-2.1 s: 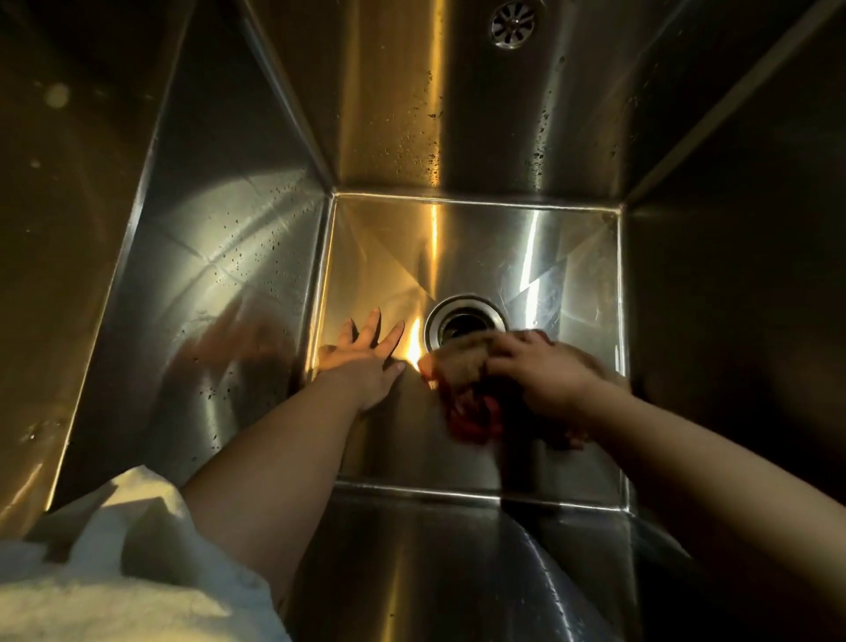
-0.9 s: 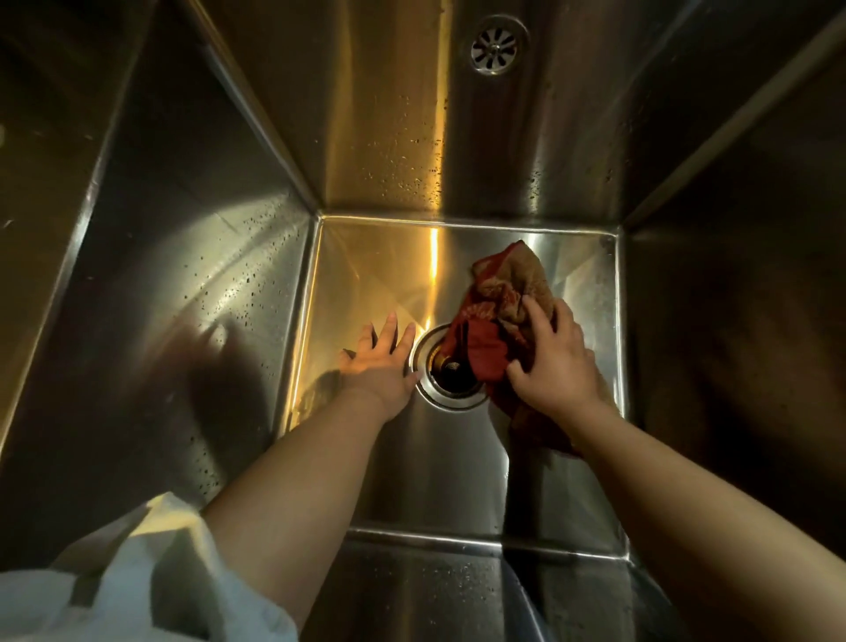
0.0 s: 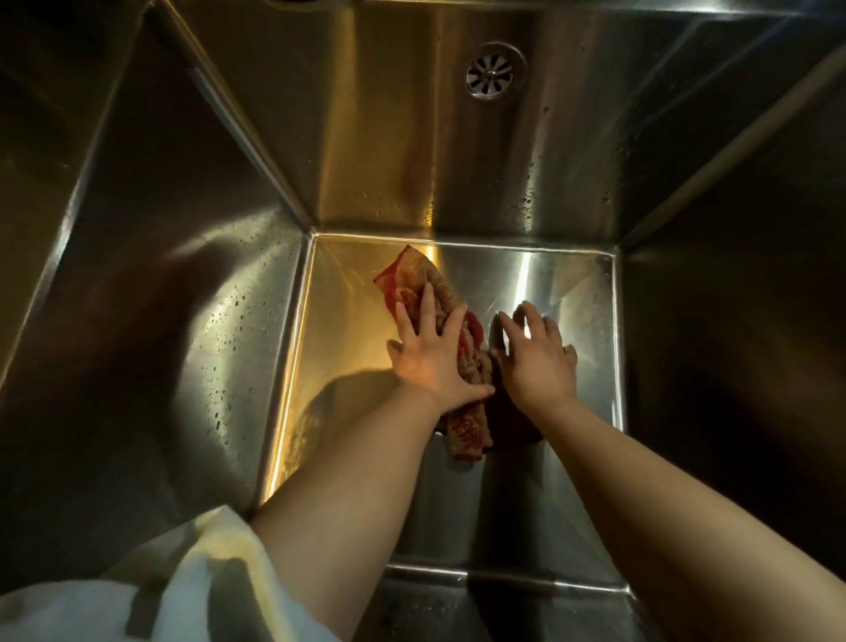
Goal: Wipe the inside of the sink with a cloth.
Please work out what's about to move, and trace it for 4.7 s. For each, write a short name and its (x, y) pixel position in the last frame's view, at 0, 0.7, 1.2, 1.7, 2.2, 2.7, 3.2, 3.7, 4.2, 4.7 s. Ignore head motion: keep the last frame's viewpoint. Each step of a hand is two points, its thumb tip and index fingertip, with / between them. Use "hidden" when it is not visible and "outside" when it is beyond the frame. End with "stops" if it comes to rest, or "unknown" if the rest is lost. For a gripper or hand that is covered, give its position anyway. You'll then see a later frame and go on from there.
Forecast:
red and brown cloth: (440, 338) (377, 291) (360, 280) (327, 268) (312, 306) (317, 308) (295, 361) (308, 348) (288, 394) (294, 382)
left hand: (489, 383)/(460, 299) (371, 312)/(409, 272) (377, 327)/(407, 287) (314, 309)/(342, 261) (341, 356)/(348, 305) (332, 346)/(357, 299) (317, 406)/(331, 352) (333, 383)/(341, 331) (304, 428)/(323, 388) (309, 410)/(334, 370)
right hand: (495, 349)/(502, 313) (468, 339)/(476, 304) (458, 334)/(472, 298) (470, 349)/(486, 314) (486, 375)/(500, 337) (489, 376)/(500, 336) (490, 399)/(501, 358) (488, 400)/(500, 357) (492, 405)/(502, 364) (494, 407)/(500, 362)

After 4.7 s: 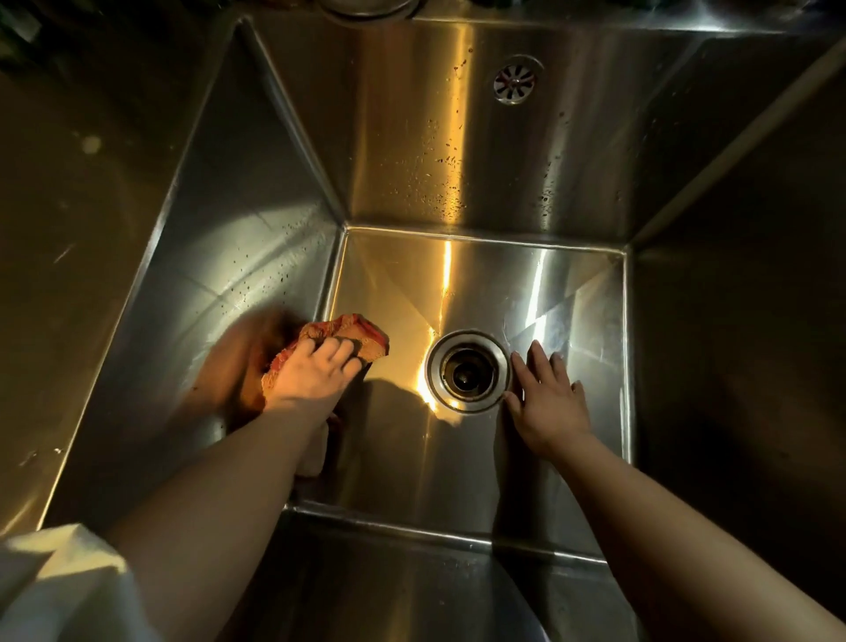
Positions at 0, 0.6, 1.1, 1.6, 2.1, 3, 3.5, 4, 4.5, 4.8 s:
red and brown cloth: (325, 357) (360, 263) (448, 278) (439, 274) (482, 276) (463, 278) (449, 256) (466, 258) (557, 264) (556, 254)
left hand: (338, 383)/(361, 349) (369, 281)/(400, 254) (444, 298)/(473, 254) (407, 315)/(383, 256) (456, 296)/(466, 243) (414, 306)/(407, 265) (396, 307)/(382, 263) (409, 329)/(408, 287) (416, 339)/(410, 292) (417, 339)/(409, 293)
right hand: (507, 389)/(515, 349) (512, 351)/(518, 318) (513, 346)/(526, 311) (435, 312)/(447, 256) (508, 290)/(524, 253) (450, 301)/(463, 261) (432, 281)/(420, 240) (466, 277)/(453, 227) (558, 285)/(558, 239) (542, 270)/(539, 231)

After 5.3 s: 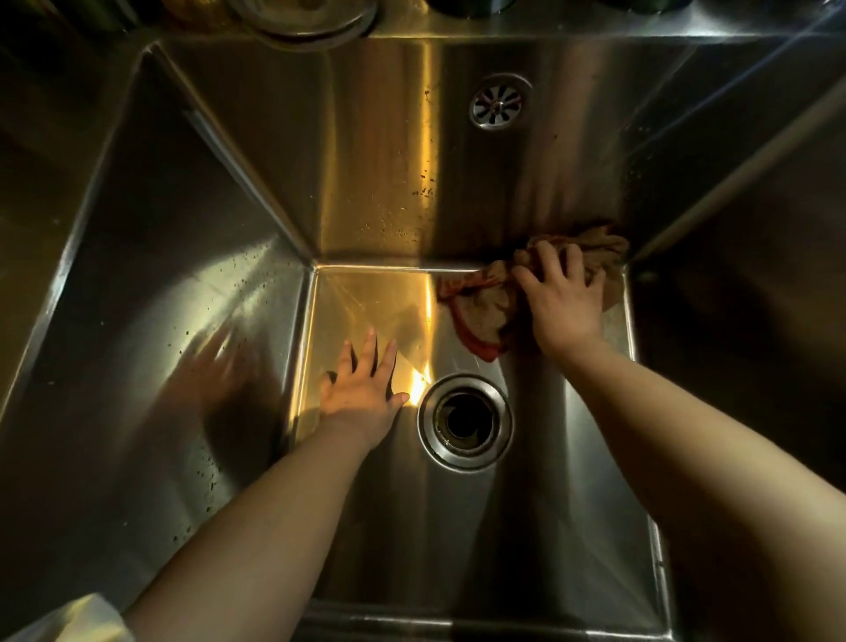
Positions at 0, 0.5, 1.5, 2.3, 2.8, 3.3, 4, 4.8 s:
red and brown cloth: (531, 291) (585, 330) (609, 403) (608, 423) (604, 483) (533, 463) (547, 424) (559, 417)
left hand: (406, 390)/(392, 335) (428, 419)/(412, 367) (426, 503)/(414, 405) (425, 508)/(415, 410) (417, 507)/(414, 409) (392, 509)/(403, 413) (444, 479)/(434, 388) (493, 481)/(515, 409)
right hand: (525, 304)/(516, 263) (600, 361)/(590, 325) (608, 445)/(582, 402) (615, 474)/(585, 419) (595, 535)/(580, 488) (494, 514)/(495, 459) (513, 446)/(560, 398) (526, 464)/(543, 406)

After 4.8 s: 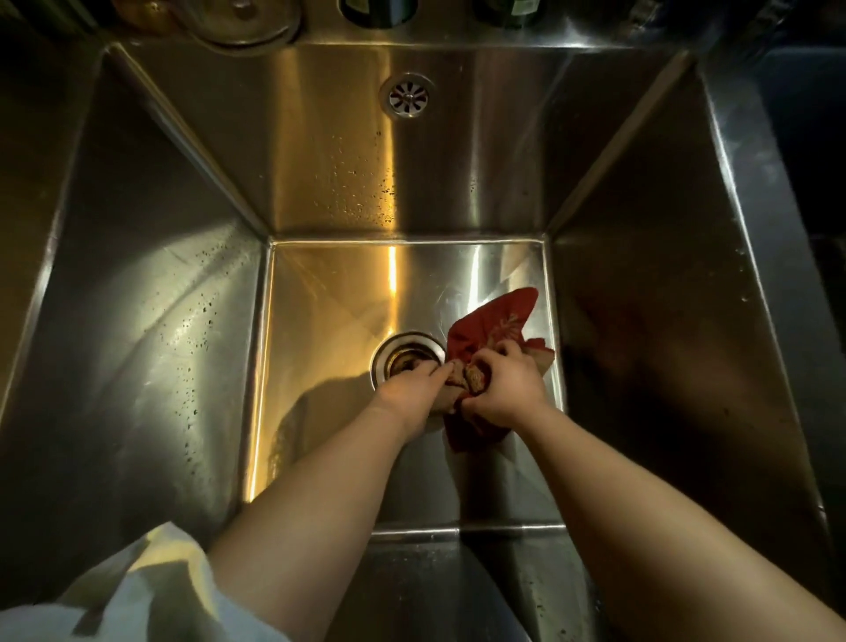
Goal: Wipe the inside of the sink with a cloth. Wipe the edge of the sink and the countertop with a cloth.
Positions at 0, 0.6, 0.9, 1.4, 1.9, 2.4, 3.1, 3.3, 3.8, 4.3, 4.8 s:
red and brown cloth: (486, 360) (455, 444) (440, 468) (413, 469) (199, 406) outside outside outside outside outside outside
left hand: (433, 415)/(451, 356) (425, 471)/(429, 380) (412, 498)/(421, 412) (358, 492)/(365, 404) (155, 462)/(163, 320) outside outside outside (31, 127)/outside outside outside
right hand: (459, 399)/(475, 354) (428, 468)/(450, 403) (411, 516)/(431, 421) (370, 525)/(406, 414) (96, 481)/(206, 329) outside (15, 226)/(4, 139) outside (49, 133)/(37, 52) (45, 261)/(21, 177) outside

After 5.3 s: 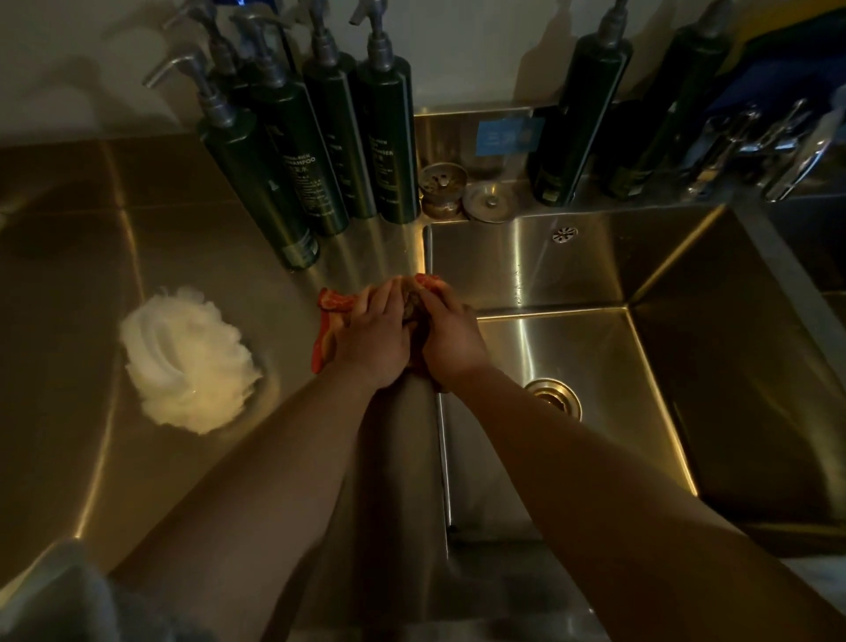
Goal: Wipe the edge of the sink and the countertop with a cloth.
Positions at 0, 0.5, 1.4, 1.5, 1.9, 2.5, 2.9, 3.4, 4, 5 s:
red and brown cloth: (386, 324) (389, 287) (443, 485) (462, 507) (565, 580) (559, 614) (458, 575) (437, 547) (552, 589) (728, 581)
left hand: (407, 320)/(396, 274) (407, 278)/(400, 235) (450, 482)/(428, 412) (477, 519)/(457, 439) (575, 589)/(542, 503) (567, 625)/(530, 537) (451, 566)/(436, 491) (415, 544)/(401, 472) (545, 579)/(507, 510) (723, 576)/(693, 513)
right hand: (422, 327)/(412, 281) (409, 291)/(416, 245) (476, 477)/(456, 440) (501, 503)/(476, 460) (594, 588)/(562, 530) (566, 623)/(563, 541) (473, 578)/(474, 512) (458, 583)/(455, 507) (573, 603)/(556, 540) (744, 568)/(735, 510)

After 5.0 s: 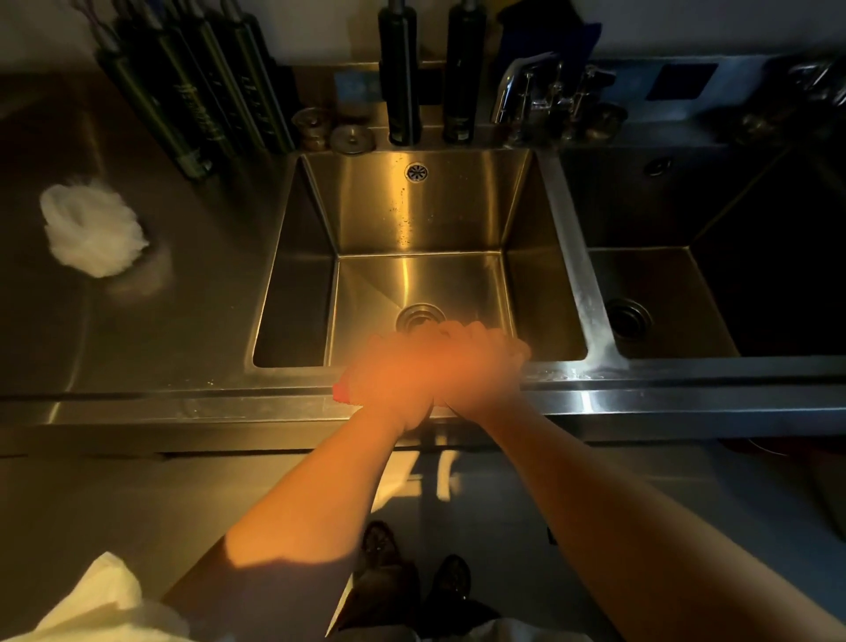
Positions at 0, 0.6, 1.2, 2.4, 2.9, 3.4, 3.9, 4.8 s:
red and brown cloth: (431, 368) (439, 358) (553, 350) (598, 302) (584, 251) (574, 212) (565, 200) (549, 168)
left hand: (426, 363)/(421, 330) (437, 355)/(428, 316) (558, 349)/(536, 309) (605, 312)/(599, 262) (586, 252)/(585, 209) (565, 232)/(565, 190) (561, 216)/(561, 181) (547, 165)/(547, 138)
right hand: (434, 353)/(443, 324) (449, 345)/(454, 326) (556, 353)/(565, 309) (614, 303)/(625, 265) (595, 246)/(602, 209) (565, 232)/(570, 197) (569, 205)/(570, 183) (552, 153)/(554, 134)

